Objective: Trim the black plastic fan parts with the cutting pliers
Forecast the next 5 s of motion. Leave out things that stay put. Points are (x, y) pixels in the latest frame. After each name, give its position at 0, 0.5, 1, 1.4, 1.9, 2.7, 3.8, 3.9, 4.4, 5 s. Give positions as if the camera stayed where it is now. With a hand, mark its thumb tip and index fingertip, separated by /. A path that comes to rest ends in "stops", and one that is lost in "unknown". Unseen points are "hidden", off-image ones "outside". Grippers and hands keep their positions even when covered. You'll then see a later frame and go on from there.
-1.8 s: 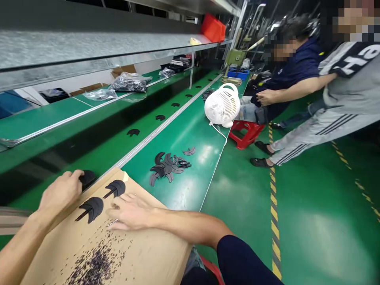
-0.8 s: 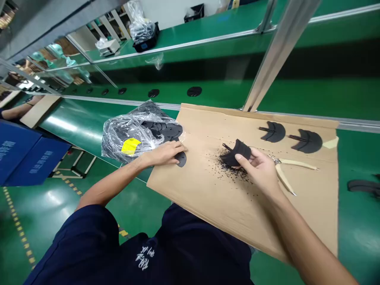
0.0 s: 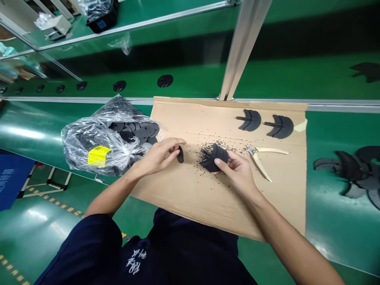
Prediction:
black crescent fan part with stem: (214, 158) (213, 158) (209, 159) (210, 163) (203, 166) (200, 171) (201, 171) (201, 170) (200, 168) (191, 181)
flat black plastic disc: (180, 154) (205, 159) (202, 161) (203, 165) (198, 167) (196, 173) (195, 173) (195, 171) (196, 171) (189, 184)
left hand: (177, 151)/(183, 149) (198, 159)/(204, 156) (204, 161)/(206, 148) (207, 166)/(208, 150) (204, 171)/(207, 161) (205, 176)/(206, 167) (206, 175)/(205, 170) (205, 174)/(205, 169) (195, 173)/(209, 165) (198, 181)/(199, 179)
right hand: (213, 158)/(213, 156) (212, 160)/(211, 159) (207, 163)/(212, 164) (207, 164)/(212, 166) (206, 169)/(204, 169) (205, 172)/(201, 171) (204, 175)/(201, 175) (203, 175)/(202, 174) (203, 172)/(201, 169) (200, 180)/(199, 179)

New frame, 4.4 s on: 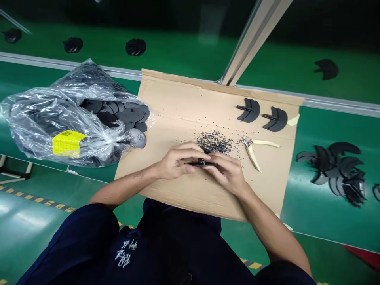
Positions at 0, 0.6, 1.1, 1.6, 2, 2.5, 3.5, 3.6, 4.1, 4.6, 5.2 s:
cream-handled cutting pliers: (254, 148) (254, 148) (254, 148) (252, 141) (224, 152) (222, 157) (222, 152) (226, 151) (228, 164) (221, 159) (218, 160)
black crescent fan part with stem: (205, 163) (198, 172) (202, 153) (198, 147) (202, 146) (196, 152) (193, 143) (193, 143) (201, 155) (200, 158) (199, 159)
flat black plastic disc: (196, 163) (190, 175) (194, 153) (191, 147) (194, 146) (189, 151) (185, 143) (186, 142) (195, 154) (192, 156) (192, 159)
left hand: (198, 168)/(211, 158) (200, 176)/(200, 172) (205, 162)/(209, 150) (200, 153)/(205, 142) (199, 151)/(204, 141) (200, 156)/(206, 146) (199, 144)/(201, 137) (198, 143)/(198, 135) (195, 150)/(207, 149) (200, 155)/(207, 150) (199, 159)/(209, 151)
right hand: (204, 164)/(201, 161) (202, 174)/(200, 173) (218, 157)/(220, 146) (249, 149)/(252, 132) (216, 153)/(215, 141) (214, 160)/(213, 145) (213, 154)/(216, 141) (211, 155)/(217, 141) (218, 160)/(215, 150) (218, 153)/(215, 145) (219, 153)/(215, 145)

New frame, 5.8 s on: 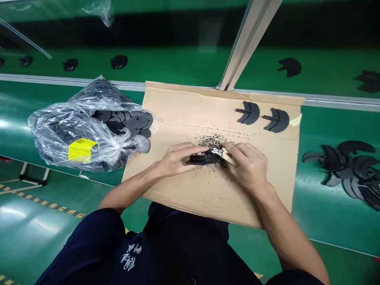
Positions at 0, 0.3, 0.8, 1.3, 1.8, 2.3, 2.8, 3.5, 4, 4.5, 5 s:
cream-handled cutting pliers: (226, 155) (231, 150) (249, 144) (252, 149) (254, 149) (252, 145) stops
black crescent fan part with stem: (203, 159) (204, 149) (177, 68) (154, 68) stops
black crescent fan part with stem: (290, 66) (290, 66) (290, 66) (290, 66) (287, 80) (222, 150) (214, 148) (218, 152) (215, 154) (215, 156) (211, 159)
flat black plastic disc: (196, 159) (196, 150) (174, 67) (150, 68) stops
flat black plastic disc: hidden hidden hidden hidden hidden hidden (147, 118) (203, 149) (204, 152) (205, 155) (200, 158)
left hand: (201, 161)/(211, 149) (201, 150)/(208, 145) (179, 70)/(180, 65) (262, 104)/(252, 107) (288, 75)/(286, 82) (212, 153)/(210, 153) (150, 125)/(149, 118) (206, 159)/(210, 143) (204, 159)/(212, 146) (204, 161)/(215, 149) (204, 161)/(207, 153)
right hand: (227, 150)/(221, 144) (228, 149)/(227, 140) (246, 145)/(248, 142) (250, 148)/(253, 146) (251, 149)/(255, 146) (221, 156)/(228, 135) (203, 151)/(206, 152) (217, 154)/(215, 159) (210, 156)/(208, 154) (210, 155)/(209, 158) (206, 161)/(203, 153)

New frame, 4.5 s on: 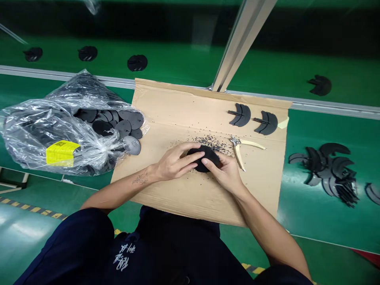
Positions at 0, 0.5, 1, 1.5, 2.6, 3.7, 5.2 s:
cream-handled cutting pliers: (242, 148) (242, 148) (242, 148) (242, 148) (242, 148) (242, 148) (214, 146)
black crescent fan part with stem: (207, 158) (201, 161) (198, 164) (196, 163) (193, 166) (190, 172) (184, 151)
flat black plastic disc: (197, 158) (191, 160) (189, 164) (188, 162) (184, 165) (182, 176) (177, 151)
left hand: (196, 163)/(206, 152) (196, 164)/(199, 155) (195, 166)/(200, 157) (195, 167)/(198, 158) (197, 170)/(198, 160) (192, 171)/(195, 169) (190, 154)/(193, 145)
right hand: (202, 158)/(201, 160) (198, 163)/(195, 155) (197, 166)/(194, 162) (196, 166)/(192, 163) (197, 169)/(191, 166) (195, 173)/(192, 168) (215, 148)/(211, 143)

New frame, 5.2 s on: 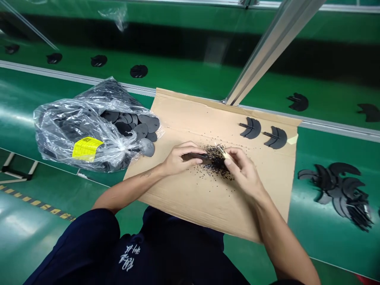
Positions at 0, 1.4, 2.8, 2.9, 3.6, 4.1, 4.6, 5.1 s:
cream-handled cutting pliers: (226, 155) (224, 167) (224, 170) (225, 170) (219, 171) (226, 167) (241, 157) (254, 157)
black crescent fan part with stem: (199, 158) (199, 166) (203, 169) (204, 169) (201, 171) (205, 171) (197, 144) (181, 84)
flat black plastic disc: (191, 157) (190, 164) (195, 168) (196, 168) (195, 169) (196, 171) (190, 143) (178, 85)
left hand: (203, 161)/(206, 152) (205, 167)/(210, 159) (204, 168)/(211, 161) (204, 169)/(211, 162) (205, 174)/(209, 165) (204, 172)/(213, 162) (187, 128)/(192, 144) (186, 86)/(188, 82)
right hand: (227, 158)/(223, 152) (217, 167)/(218, 154) (220, 167)/(215, 157) (221, 167)/(216, 157) (218, 166)/(214, 160) (226, 161)/(219, 157) (234, 157)/(235, 144) (252, 156)/(251, 151)

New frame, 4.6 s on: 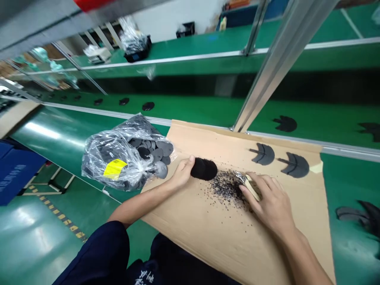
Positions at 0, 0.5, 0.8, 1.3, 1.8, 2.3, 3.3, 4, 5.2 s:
cream-handled cutting pliers: (248, 185) (265, 186) (265, 188) (267, 190) (268, 186) stops
black crescent fan part with stem: (206, 169) (192, 116) (183, 113) stops
black crescent fan part with stem: (286, 123) (286, 123) (286, 123) (281, 131) (241, 183) (254, 183) (227, 187) (222, 188) (223, 188)
flat black plastic disc: (199, 168) (189, 117) (181, 114) stops
flat black plastic disc: hidden hidden hidden hidden hidden (164, 150) (211, 180) (205, 178) (212, 184)
left hand: (194, 155)/(199, 169) (194, 119)/(197, 116) (244, 140)/(238, 141) (281, 128)/(286, 132) (228, 181)/(228, 178) (159, 152)/(158, 148) (215, 182)/(218, 173) (203, 171)/(200, 166) (211, 184)/(205, 180)
right hand: (241, 184)/(242, 172) (263, 185)/(262, 180) (259, 189)/(260, 182) (259, 188)/(262, 183) (249, 188)/(242, 174) (247, 183)/(244, 172) (224, 187)/(221, 177) (217, 189)/(217, 184) (215, 190)/(221, 187)

